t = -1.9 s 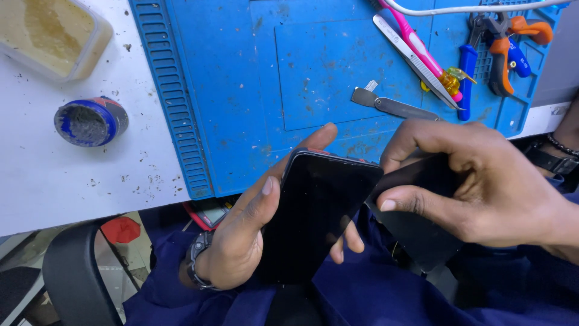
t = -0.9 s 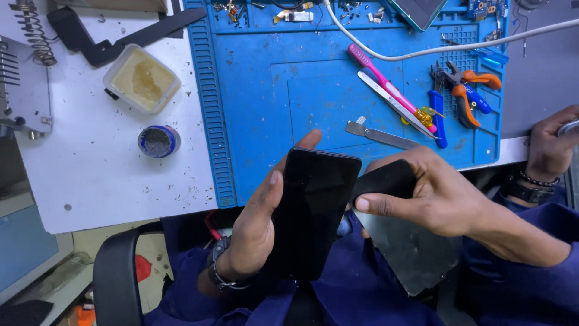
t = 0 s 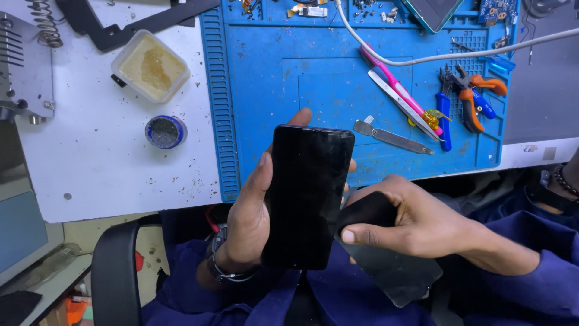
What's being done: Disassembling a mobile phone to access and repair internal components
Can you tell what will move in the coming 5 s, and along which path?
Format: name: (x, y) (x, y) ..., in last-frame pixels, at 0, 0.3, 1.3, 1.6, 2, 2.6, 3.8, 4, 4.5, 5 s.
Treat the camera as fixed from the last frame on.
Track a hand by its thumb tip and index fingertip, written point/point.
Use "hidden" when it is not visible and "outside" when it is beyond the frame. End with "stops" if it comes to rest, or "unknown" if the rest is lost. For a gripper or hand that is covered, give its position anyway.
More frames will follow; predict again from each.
black smartphone: (306, 197) (309, 199) (266, 207) (242, 218) (233, 217) (244, 214) (277, 271) (280, 272) (284, 273) (275, 286)
thin black card with gold print: (387, 249) (386, 237) (385, 118) (368, 139) stops
left hand: (265, 156)/(310, 115) (266, 158)/(311, 115) (205, 167)/(250, 104) (175, 185)/(216, 113) (161, 203)/(207, 119) (171, 296)/(184, 127) (262, 324)/(248, 236) (265, 322)/(252, 239) outside/(251, 244) outside/(239, 273)
right hand: (339, 238)/(352, 253) (346, 221)/(349, 230) (395, 147)/(382, 106) (329, 189)/(344, 120) (271, 303)/(307, 263) (260, 271)/(286, 185) (294, 277)/(334, 221) (296, 274)/(336, 218) (300, 273)/(343, 224) (301, 282)/(337, 227)

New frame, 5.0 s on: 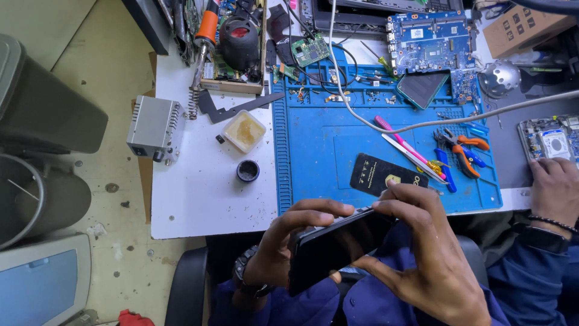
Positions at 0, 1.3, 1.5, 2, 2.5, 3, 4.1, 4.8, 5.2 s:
black smartphone: (342, 248) (380, 237) (385, 232) (384, 232) (378, 234) (374, 234) (327, 214) (304, 204) (285, 199)
thin black card with gold print: (389, 178) (389, 178) (389, 178) (389, 178) (389, 178) (389, 178) (384, 180) (424, 220) (391, 279)
left hand: (332, 283)/(326, 221) (371, 257)/(394, 277) (371, 249)/(391, 273) (379, 259)/(391, 276) (371, 250)/(381, 272) (370, 246)/(375, 265) (316, 194)/(318, 177) (293, 187)/(298, 165) (258, 185)/(252, 149)
right hand: (355, 262)/(380, 207) (405, 246)/(404, 196) (409, 254)/(395, 190) (401, 275)/(391, 195) (395, 271)/(386, 197) (391, 247)/(376, 198) (383, 188)/(395, 168) (412, 211)/(423, 211) (389, 271)/(391, 232)

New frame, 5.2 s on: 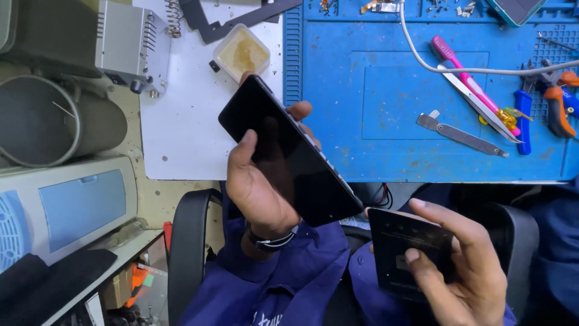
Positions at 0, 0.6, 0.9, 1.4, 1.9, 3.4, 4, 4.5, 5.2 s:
black smartphone: (289, 152) (272, 150) (272, 146) (271, 149) (271, 148) (309, 149) (325, 161) (337, 167) (357, 181)
thin black card with gold print: (412, 256) (399, 245) (398, 241) (398, 241) (397, 241) (408, 229) (411, 238) (422, 241) (426, 220)
left hand: (251, 134)/(251, 83) (197, 148)/(223, 82) (202, 145)/(227, 80) (202, 152)/(225, 84) (202, 153)/(223, 85) (237, 148)/(271, 87) (328, 162)/(279, 91) (320, 171)/(302, 101) (362, 175)/(357, 119)
right hand: (410, 252)/(423, 206) (401, 233)/(415, 194) (401, 228)/(415, 188) (398, 230)/(412, 188) (397, 228)/(410, 187) (406, 198)/(401, 165) (405, 219)/(399, 196) (410, 215)/(396, 196) (420, 205)/(412, 184)

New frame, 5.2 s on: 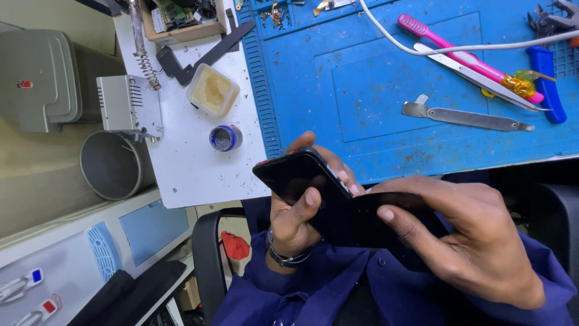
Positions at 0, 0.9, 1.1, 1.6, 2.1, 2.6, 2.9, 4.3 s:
black smartphone: (315, 197) (327, 206) (326, 205) (324, 211) (328, 210) (330, 212) (331, 215) (333, 238)
thin black card with gold print: (398, 228) (404, 241) (402, 245) (407, 256) (414, 261) (416, 261) (421, 262) (402, 250)
left hand: (315, 192)/(310, 135) (330, 210)/(358, 181) (330, 215)/(362, 191) (331, 229)/(359, 205) (337, 229)/(365, 208) (340, 232)/(368, 209) (344, 234)/(372, 211) (351, 239)/(367, 217)
right hand: (382, 215)/(374, 193) (384, 229)/(371, 209) (382, 239)/(369, 221) (385, 240)/(371, 223) (385, 239)/(372, 224) (387, 235)/(376, 219) (395, 236)/(380, 217) (415, 257)/(390, 230)

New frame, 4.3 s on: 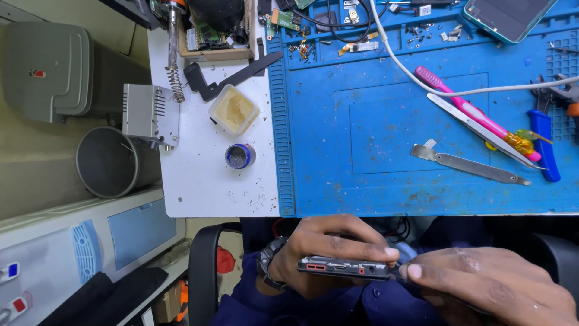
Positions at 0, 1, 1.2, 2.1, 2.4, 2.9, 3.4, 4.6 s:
black smartphone: (348, 268) (324, 245) (316, 248) (285, 240) stops
thin black card with gold print: (416, 289) (416, 295) (413, 298) (402, 320) outside (396, 321) (393, 325) (391, 322)
left hand: (366, 272)/(384, 251) (307, 252)/(328, 225) (287, 249)/(307, 224) (240, 259)/(230, 211) (239, 260)/(230, 213) (235, 262)/(230, 214) (235, 262)/(231, 215) (240, 262)/(227, 214)
right hand: (428, 297)/(405, 267) (405, 293)/(391, 268) (403, 293)/(390, 269) (402, 311)/(385, 278) outside/(376, 282) (408, 305)/(382, 283) (402, 322)/(379, 286) (403, 314)/(377, 286)

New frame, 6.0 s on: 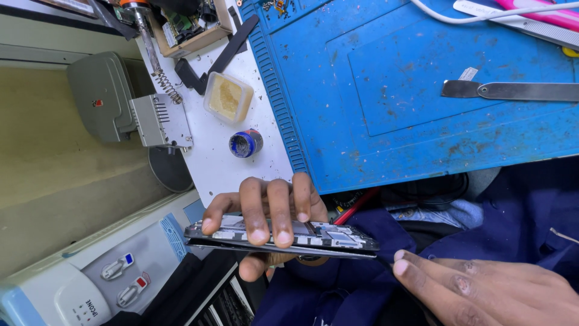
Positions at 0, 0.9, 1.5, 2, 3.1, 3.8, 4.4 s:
black smartphone: (281, 238) (278, 237) (284, 261) (284, 261) (304, 268) (317, 263) (314, 257)
thin black card with gold print: (416, 299) (408, 277) (408, 273) (418, 286) (455, 277) (417, 290) (395, 294)
left hand: (246, 274)/(209, 229) (239, 283)/(203, 238) (260, 318)/(210, 279) (258, 315)/(209, 282) (294, 324)/(244, 307) (336, 292)/(300, 274) (356, 271)/(336, 250)
right hand: (435, 286)/(397, 261) (433, 292)/(399, 230) (426, 285)/(413, 231) (428, 295)/(415, 247) (429, 292)/(403, 248) (419, 278)/(388, 251) (402, 297)/(364, 252)

